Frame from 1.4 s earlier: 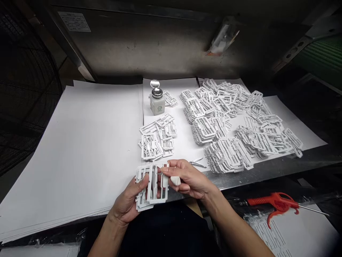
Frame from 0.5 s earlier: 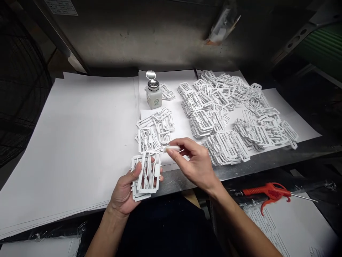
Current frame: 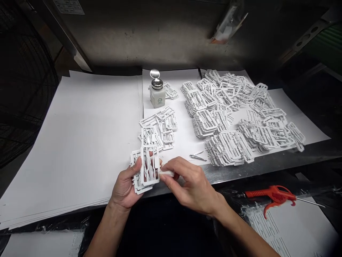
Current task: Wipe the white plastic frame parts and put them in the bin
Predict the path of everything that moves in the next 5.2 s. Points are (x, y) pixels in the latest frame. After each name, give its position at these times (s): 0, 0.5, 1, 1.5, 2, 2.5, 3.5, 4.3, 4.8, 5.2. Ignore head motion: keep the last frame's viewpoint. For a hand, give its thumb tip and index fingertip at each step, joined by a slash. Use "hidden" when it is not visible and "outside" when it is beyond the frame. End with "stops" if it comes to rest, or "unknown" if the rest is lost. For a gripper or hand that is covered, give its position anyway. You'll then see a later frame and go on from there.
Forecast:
stack of white plastic frames: (142, 173) (141, 171) (141, 168) (144, 171) (143, 170) (142, 173) outside (53, 234) (44, 243) (41, 240)
small white wiping cloth: (167, 173) (167, 180) (174, 182) (174, 172) (162, 186) (162, 190) outside (121, 233) (121, 233) (125, 228)
white plastic frame: (150, 165) (149, 165) (165, 162) (150, 166) (150, 165) (150, 168) hidden hidden hidden hidden
left hand: (143, 158)/(152, 154) (142, 158)/(152, 153) (147, 156)/(152, 147) (140, 159)/(151, 153) (141, 158)/(152, 151) (138, 164)/(153, 156) (32, 250)/(30, 244) (51, 230)/(51, 231) (36, 237)/(37, 236) (45, 229)/(48, 225)
right hand: (165, 177)/(161, 173) (163, 183)/(160, 183) (172, 169)/(174, 182) (175, 166)/(173, 170) (163, 189)/(156, 184) (160, 177)/(161, 184) outside/(72, 244) (112, 228)/(123, 204) (111, 226)/(124, 203) (118, 223)/(126, 202)

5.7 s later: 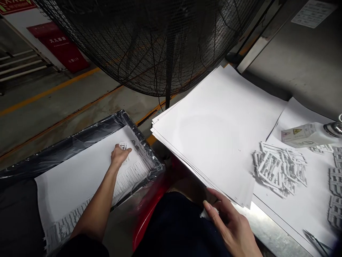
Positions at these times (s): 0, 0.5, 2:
stack of white plastic frames: (124, 150) (120, 154) (119, 158)
left hand: (125, 147)/(121, 146) (124, 151)/(120, 150) (121, 153)/(118, 153)

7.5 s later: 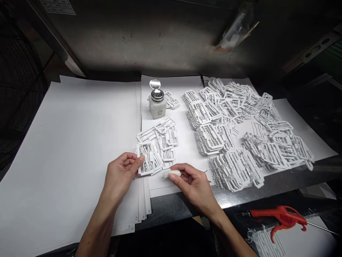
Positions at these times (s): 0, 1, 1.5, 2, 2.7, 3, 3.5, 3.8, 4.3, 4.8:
small white wiping cloth: (173, 174) (176, 168) (176, 193) (170, 199) (158, 90) (158, 88) (156, 87) (159, 85) (158, 89) (159, 90)
white plastic frame: (146, 158) (158, 182) (153, 177) (160, 177) (121, 185) (117, 183) (105, 141) (114, 148) (116, 166) (118, 180)
left hand: (146, 158)/(141, 161) (155, 179)/(152, 180) (150, 174)/(147, 177) (149, 175)/(154, 172) (127, 170)/(129, 164) (121, 170)/(125, 163) (121, 136)/(124, 124) (130, 137)/(133, 132) (115, 145)/(131, 145) (118, 162)/(124, 161)
right hand: (171, 175)/(170, 170) (177, 171)/(172, 166) (172, 192)/(168, 190) (168, 188)/(169, 196) (162, 89)/(159, 93) stops

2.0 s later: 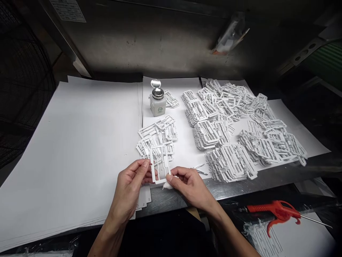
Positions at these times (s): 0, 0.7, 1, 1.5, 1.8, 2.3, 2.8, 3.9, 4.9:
small white wiping cloth: (168, 185) (158, 88) (159, 86) (157, 85) (160, 83) (159, 87) (159, 87) (157, 164) (144, 203)
white plastic frame: (160, 164) (124, 170) (121, 168) (111, 129) (119, 136) (120, 152) (122, 165) (140, 185) (137, 179)
left hand: (150, 162)/(154, 161) (129, 159)/(131, 154) (124, 158)/(127, 154) (125, 125)/(127, 116) (133, 127)/(136, 124) (119, 134)/(134, 136) (121, 150)/(127, 150) (136, 165)/(150, 166) (129, 162)/(146, 161)
right hand: (166, 175)/(168, 183) (162, 87)/(160, 91) (161, 87)/(160, 91) (160, 87)/(159, 91) (161, 86)/(161, 90) (161, 87)/(161, 90) (160, 87)/(159, 91) (155, 167)/(152, 167) (145, 206)/(140, 208)

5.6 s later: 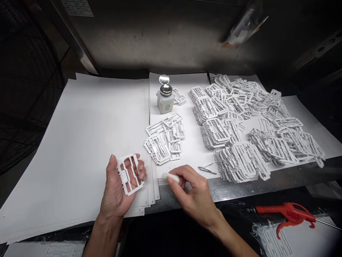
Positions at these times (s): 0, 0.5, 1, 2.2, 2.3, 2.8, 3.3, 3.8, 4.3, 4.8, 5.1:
small white wiping cloth: (172, 177) (171, 161) (172, 161) (176, 176) (183, 170) (177, 174) (164, 188) (169, 179) (169, 175) (161, 186) (173, 175)
white plastic frame: (130, 173) (147, 137) (145, 141) (136, 166) (136, 166) (136, 168) (143, 169) (138, 166) (136, 168) (143, 174) (149, 187)
white plastic frame: (154, 150) (154, 150) (159, 150) (157, 165) (157, 165) (158, 166) (157, 168) (152, 174) (151, 174) (152, 171) (150, 185)
left hand: (122, 156)/(140, 156) (157, 138)/(154, 136) (159, 144)/(155, 137) (151, 156)/(148, 151) (151, 156)/(148, 151) (149, 156)/(149, 151) (154, 159)/(153, 153) (154, 161)/(146, 156) (153, 161)/(146, 156) (148, 160)/(153, 153) (142, 161)/(161, 160)
right hand: (171, 180)/(168, 179) (168, 159)/(167, 160) (170, 161)/(168, 162) (176, 177)/(173, 174) (181, 171)/(179, 169) (175, 174)/(174, 174) (169, 195)/(162, 187) (170, 179)/(165, 177) (169, 174)/(165, 173) (161, 188)/(157, 186) (173, 176)/(170, 175)

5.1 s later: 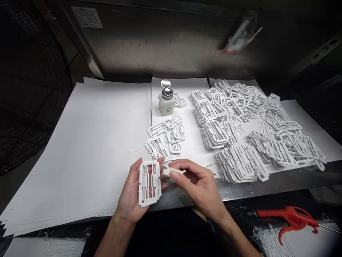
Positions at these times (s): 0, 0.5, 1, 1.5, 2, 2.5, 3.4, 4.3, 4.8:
small white wiping cloth: (172, 172) (155, 168) (176, 163) (181, 187) hidden hidden hidden hidden (182, 179)
white plastic frame: (149, 185) (152, 190) (150, 187) (153, 194) (153, 198) (150, 200) (154, 199) (152, 196) (148, 183)
white plastic frame: (150, 182) (152, 187) (152, 185) (154, 191) (154, 196) (151, 198) (154, 197) (152, 194) (148, 180)
left hand: (143, 160)/(161, 159) (146, 162)/(159, 166) (149, 161)/(165, 166) (157, 167)/(170, 177) (160, 171)/(170, 178) (161, 172)/(166, 186) (164, 171)/(171, 182) (160, 169)/(170, 178) (146, 161)/(159, 160)
right hand: (172, 173)/(169, 172) (156, 167)/(154, 165) (172, 161)/(171, 162) (167, 177)/(166, 179) (171, 175)/(169, 180) (171, 177)/(176, 182) (175, 176)/(178, 183) (173, 177)/(170, 178) (172, 170)/(173, 170)

